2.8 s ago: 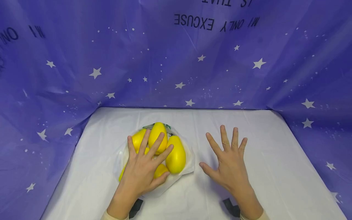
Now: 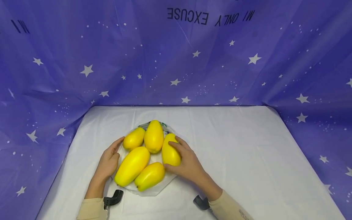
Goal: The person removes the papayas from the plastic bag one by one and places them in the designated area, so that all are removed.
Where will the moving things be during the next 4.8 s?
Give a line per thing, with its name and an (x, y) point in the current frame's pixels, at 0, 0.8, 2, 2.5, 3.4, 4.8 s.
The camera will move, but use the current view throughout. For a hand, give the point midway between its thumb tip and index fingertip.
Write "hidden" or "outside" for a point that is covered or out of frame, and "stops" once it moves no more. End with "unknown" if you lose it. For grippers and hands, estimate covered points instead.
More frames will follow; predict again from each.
yellow papaya: (172, 151) (173, 151) (188, 132) (191, 131) (208, 129) (206, 132)
right hand: (165, 154) (169, 153) (190, 137) (194, 134) (210, 132) (178, 122)

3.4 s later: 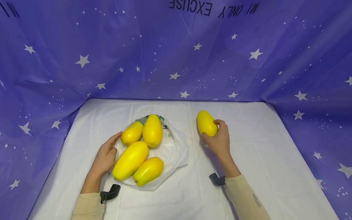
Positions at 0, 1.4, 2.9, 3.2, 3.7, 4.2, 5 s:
yellow papaya: (152, 131) (152, 131) (151, 132) (154, 132) (163, 130) (177, 123) (204, 116)
right hand: (209, 128) (178, 117) (146, 131) (149, 132) (159, 130) (174, 123) (203, 116)

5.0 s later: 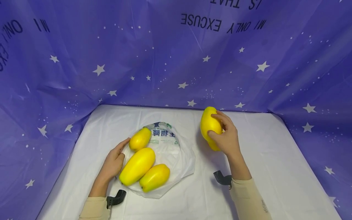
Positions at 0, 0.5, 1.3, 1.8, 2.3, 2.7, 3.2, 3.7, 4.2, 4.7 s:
yellow papaya: (211, 125) (226, 124) (239, 133) (239, 137) stops
right hand: (210, 124) (226, 124) (239, 131) (239, 134) (242, 130) (235, 126) (215, 133) (196, 146) (171, 164) (155, 178)

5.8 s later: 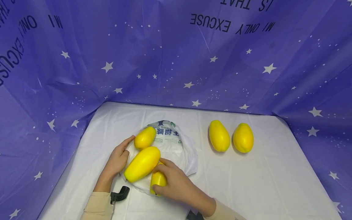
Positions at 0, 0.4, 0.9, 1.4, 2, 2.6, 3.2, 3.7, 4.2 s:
yellow papaya with greenish tip: (159, 180) (162, 179) (169, 172) (179, 165) (196, 155) (216, 145) (238, 141) (255, 141) (264, 145)
right hand: (151, 183) (154, 181) (161, 175) (173, 166) (191, 157) (212, 145) (235, 140) (253, 139) (263, 141)

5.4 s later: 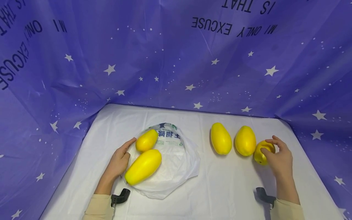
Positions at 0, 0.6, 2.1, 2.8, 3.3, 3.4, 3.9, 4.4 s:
large yellow papaya: (144, 167) (144, 167) (143, 166) (147, 170) (151, 172) (153, 172) (167, 169) (180, 164)
right hand: (265, 145) (230, 137) (144, 165) (141, 167) (145, 170) (148, 170) (162, 167) (177, 163)

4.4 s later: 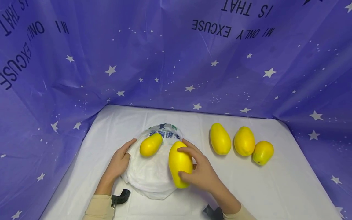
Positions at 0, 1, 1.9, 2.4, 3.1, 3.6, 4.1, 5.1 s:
large yellow papaya: (180, 164) (212, 171) (225, 180) (226, 181) (224, 180) stops
right hand: (178, 163) (211, 168) (223, 175) (225, 175) (214, 158) (185, 149) (163, 141) (143, 146)

